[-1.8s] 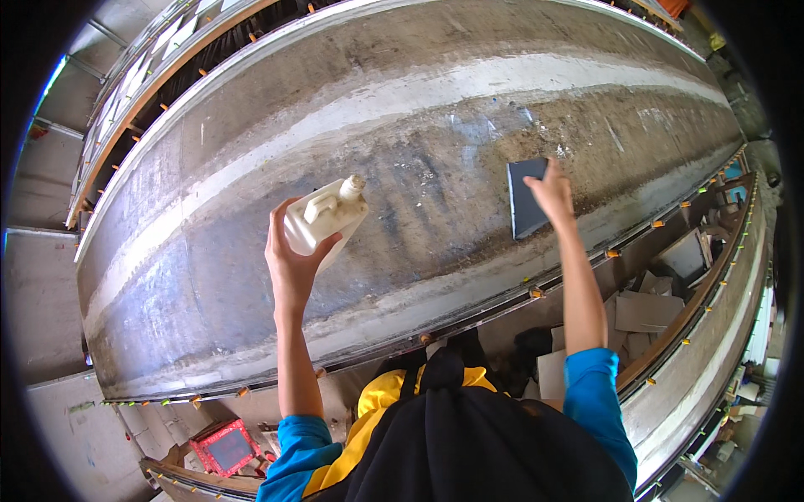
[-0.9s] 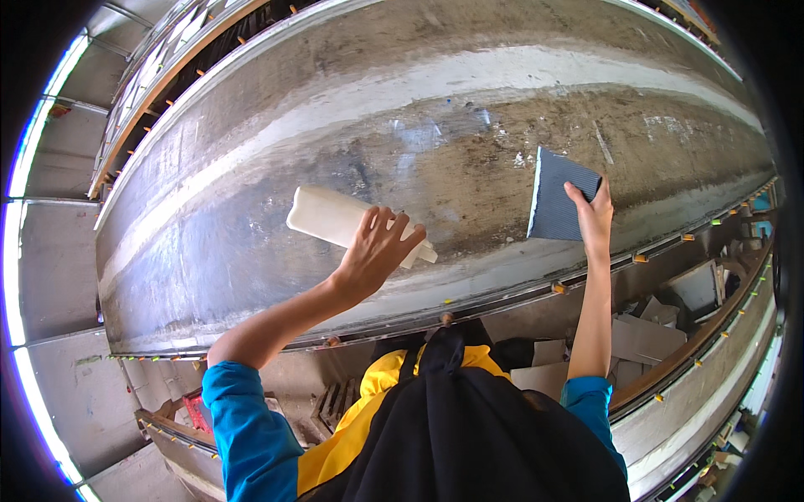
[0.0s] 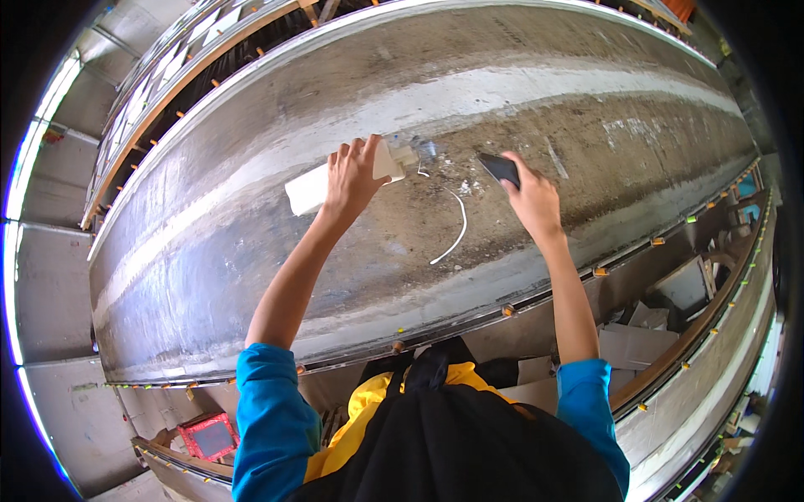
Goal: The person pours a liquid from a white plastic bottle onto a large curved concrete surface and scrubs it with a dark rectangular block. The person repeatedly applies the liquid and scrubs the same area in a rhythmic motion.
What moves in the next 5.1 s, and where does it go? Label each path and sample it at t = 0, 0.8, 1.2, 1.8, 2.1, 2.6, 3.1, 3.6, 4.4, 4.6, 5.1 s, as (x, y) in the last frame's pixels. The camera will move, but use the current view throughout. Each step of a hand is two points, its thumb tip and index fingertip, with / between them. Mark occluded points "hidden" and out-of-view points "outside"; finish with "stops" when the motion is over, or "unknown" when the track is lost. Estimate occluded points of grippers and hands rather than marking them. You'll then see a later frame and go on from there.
white plastic bottle: (342, 182) (268, 204) (254, 226) (263, 261) (272, 270) (278, 270) (277, 265) (284, 262) (264, 268) (257, 274) (238, 282)
dark rectangular scraper block: (500, 169) (406, 143) (361, 159) (377, 185) (387, 212) (387, 172) (380, 147) (362, 159) (420, 261) (411, 253) (421, 276)
left hand: (387, 180)/(378, 139) (278, 206)/(245, 181) (263, 229)/(227, 213) (277, 262)/(240, 253) (284, 272)/(246, 262) (289, 275)/(247, 263) (290, 270)/(247, 259) (297, 268)/(253, 256) (277, 280)/(242, 249) (269, 286)/(236, 253) (248, 293)/(219, 264)
right hand: (507, 179)/(509, 155) (408, 155)/(400, 145) (372, 168)/(354, 165) (395, 183)/(375, 188) (398, 197)/(387, 201) (396, 179)/(392, 171) (387, 156)/(386, 150) (362, 169)/(367, 163) (430, 268)/(429, 252) (413, 267)/(418, 254) (419, 290)/(422, 276)

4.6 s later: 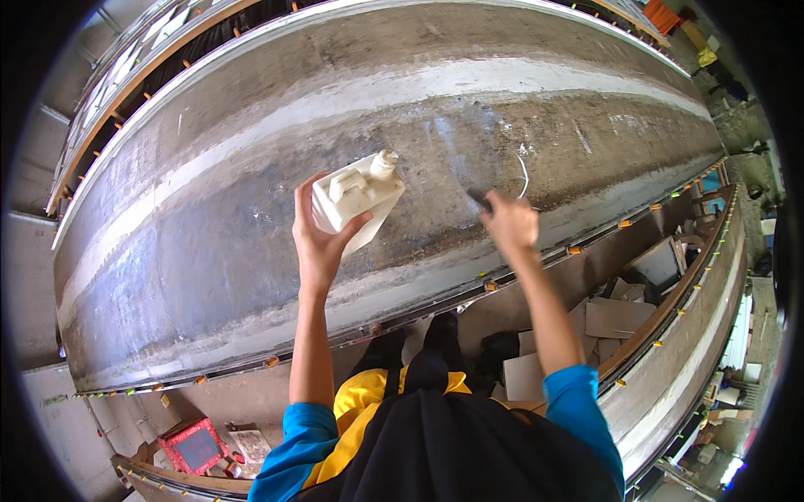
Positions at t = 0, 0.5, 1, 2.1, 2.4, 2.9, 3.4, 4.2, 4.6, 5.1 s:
white plastic bottle: (358, 198) (321, 212) (307, 220) (400, 187) (415, 186) (414, 168) (390, 169) (342, 186) (323, 204) (437, 200)
dark rectangular scraper block: (481, 202) (498, 222) (504, 222) (493, 109) (511, 180) (516, 179) (478, 216) (472, 194) (442, 248) (522, 199)
left hand: (373, 213)/(327, 173) (335, 225)/(290, 190) (320, 235)/(275, 202) (417, 199)/(363, 172) (431, 195)/(376, 172) (431, 180)/(381, 150) (402, 184)/(358, 146) (357, 202)/(309, 167) (340, 216)/(285, 198) (451, 205)/(395, 195)
right hand: (483, 216)/(489, 203) (494, 236)/(499, 221) (495, 235)/(498, 220) (496, 116)/(488, 101) (505, 179)/(498, 164) (517, 186)/(515, 171) (479, 213)/(484, 204) (472, 200)/(477, 191) (457, 246)/(433, 238) (528, 187)/(519, 182)

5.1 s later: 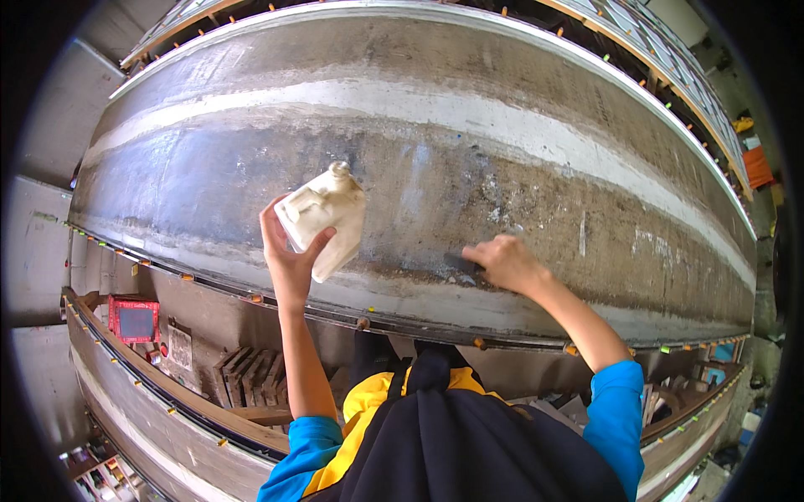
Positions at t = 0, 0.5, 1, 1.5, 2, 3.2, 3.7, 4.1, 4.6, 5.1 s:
white plastic bottle: (324, 217) (324, 219) (295, 216) (295, 195) (286, 187) (315, 253) (303, 282) (305, 286) (317, 288) (334, 284)
dark rectangular scraper block: (466, 262) (460, 168) (457, 203) (434, 177) (438, 137) (441, 204) (464, 242) (361, 227) (487, 244) (511, 271)
left hand: (334, 228)/(287, 197) (341, 229)/(291, 203) (312, 223)/(266, 203) (308, 207)/(266, 181) (298, 204)/(260, 172) (336, 260)/(272, 260) (321, 285)/(263, 292) (322, 293)/(266, 301) (337, 293)/(276, 300) (355, 288)/(290, 289)
right hand: (480, 254)/(472, 244) (460, 176)/(450, 154) (465, 199)/(450, 206) (443, 169)/(434, 169) (448, 139)/(439, 136) (449, 199)/(441, 202) (463, 248)/(457, 246) (371, 226)/(364, 228) (491, 238)/(485, 237) (515, 287)/(506, 283)

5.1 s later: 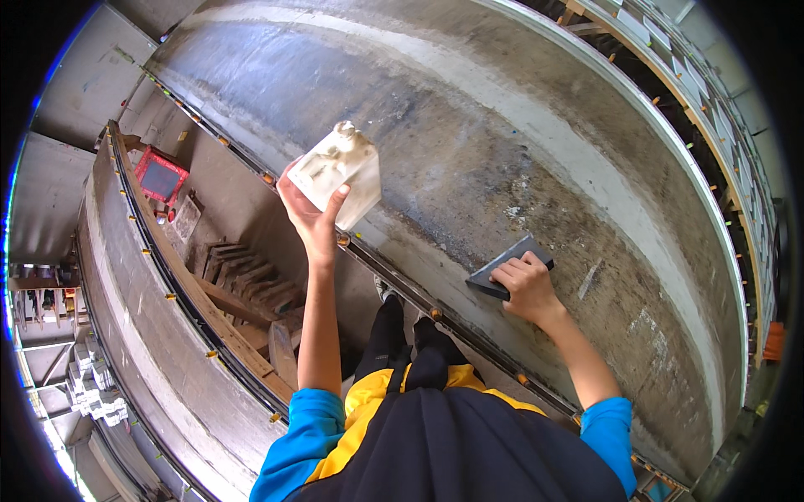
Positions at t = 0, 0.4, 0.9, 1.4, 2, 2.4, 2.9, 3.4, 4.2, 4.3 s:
white plastic bottle: (337, 174) (346, 173) (312, 124) (351, 68) (369, 63) (387, 70) (426, 141) (567, 228) (495, 128) (492, 128)
dark rectangular scraper block: (505, 269) (486, 217) (425, 180) (537, 211) (543, 188) (532, 189) (526, 268) (608, 365) (602, 300) (607, 289)
left hand: (351, 186)/(299, 161) (360, 186)/(306, 154) (322, 133)/(279, 112) (352, 77)/(327, 55) (368, 73)/(352, 47) (386, 89)/(377, 50) (437, 170)/(464, 134) (563, 264)/(595, 273) (523, 157)/(547, 130) (523, 155)/(544, 125)
right hand: (502, 287)/(494, 276) (486, 233)/(478, 224) (422, 169)/(437, 142) (533, 195)/(553, 185) (540, 168)/(572, 170) (540, 177)/(575, 178) (530, 258)/(555, 255) (616, 363)/(633, 370) (604, 298)/(626, 293) (603, 287)/(623, 281)

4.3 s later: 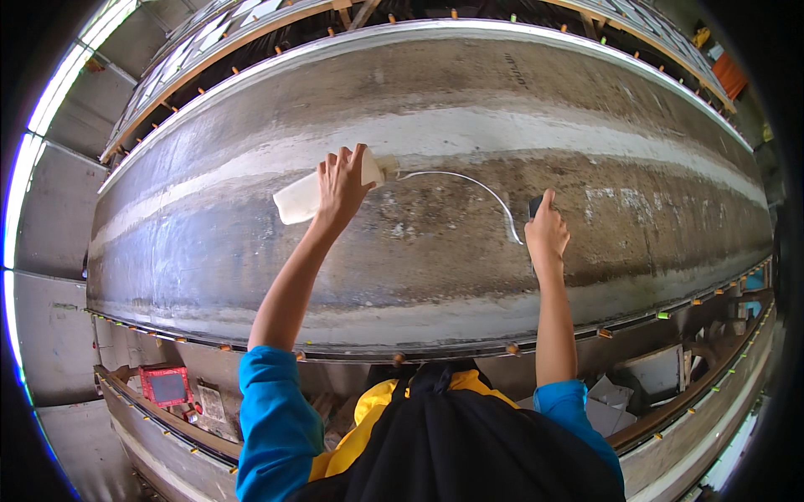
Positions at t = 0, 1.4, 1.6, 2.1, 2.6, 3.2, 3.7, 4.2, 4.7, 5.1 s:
white plastic bottle: (330, 188) (250, 186) (253, 185) (270, 184) (290, 208) (281, 212) (284, 221) (346, 225) (417, 205) (391, 178)
dark rectangular scraper block: (536, 213) (404, 177) (380, 193) (394, 198) (501, 188) (449, 182) (424, 198) (515, 296) (535, 302) (510, 231)
left hand: (372, 183)/(365, 146) (259, 194)/(236, 169) (261, 191)/(238, 166) (279, 192)/(253, 165) (300, 212)/(265, 187) (293, 224)/(262, 191) (303, 234)/(282, 195) (370, 257)/(400, 249) (439, 229)/(468, 217) (423, 188)/(422, 143)
right hand: (531, 215)/(545, 193) (396, 165)/(423, 144) (373, 183)/(399, 162) (390, 185)/(424, 160) (501, 168)/(509, 155) (450, 180)/(450, 172) (429, 203)/(427, 189) (519, 292)/(550, 289) (543, 296)/(570, 289) (495, 237)/(509, 216)

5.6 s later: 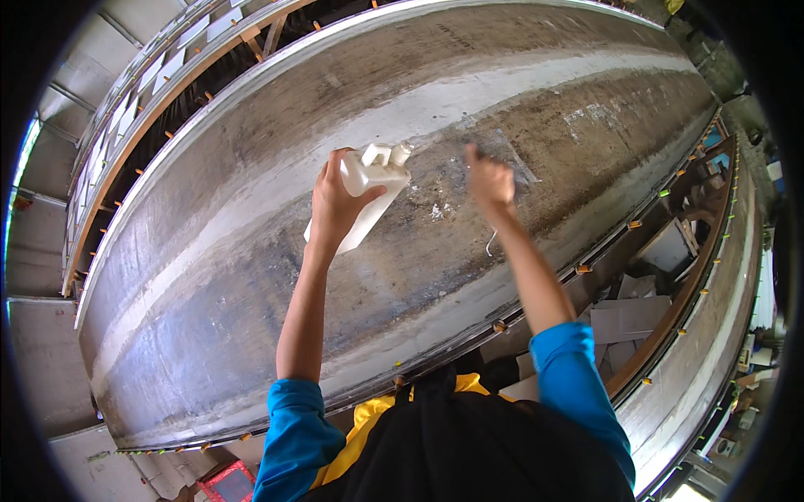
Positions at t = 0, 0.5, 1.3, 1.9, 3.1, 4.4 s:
white plastic bottle: (363, 191) (336, 201) (377, 212) (361, 216) (396, 267) (341, 256)
dark rectangular scraper block: (477, 163) (422, 164) (476, 224) (502, 199) (492, 275) (522, 169)
left hand: (385, 189)/(352, 151) (360, 202)/(325, 165) (403, 215)/(381, 173) (392, 219)/(368, 175) (415, 269)/(361, 256) (360, 261)/(308, 241)
right hand: (474, 166)/(477, 162) (440, 173)/(426, 165) (500, 238)/(486, 225) (503, 218)/(502, 203) (509, 273)/(490, 272) (502, 158)/(512, 134)

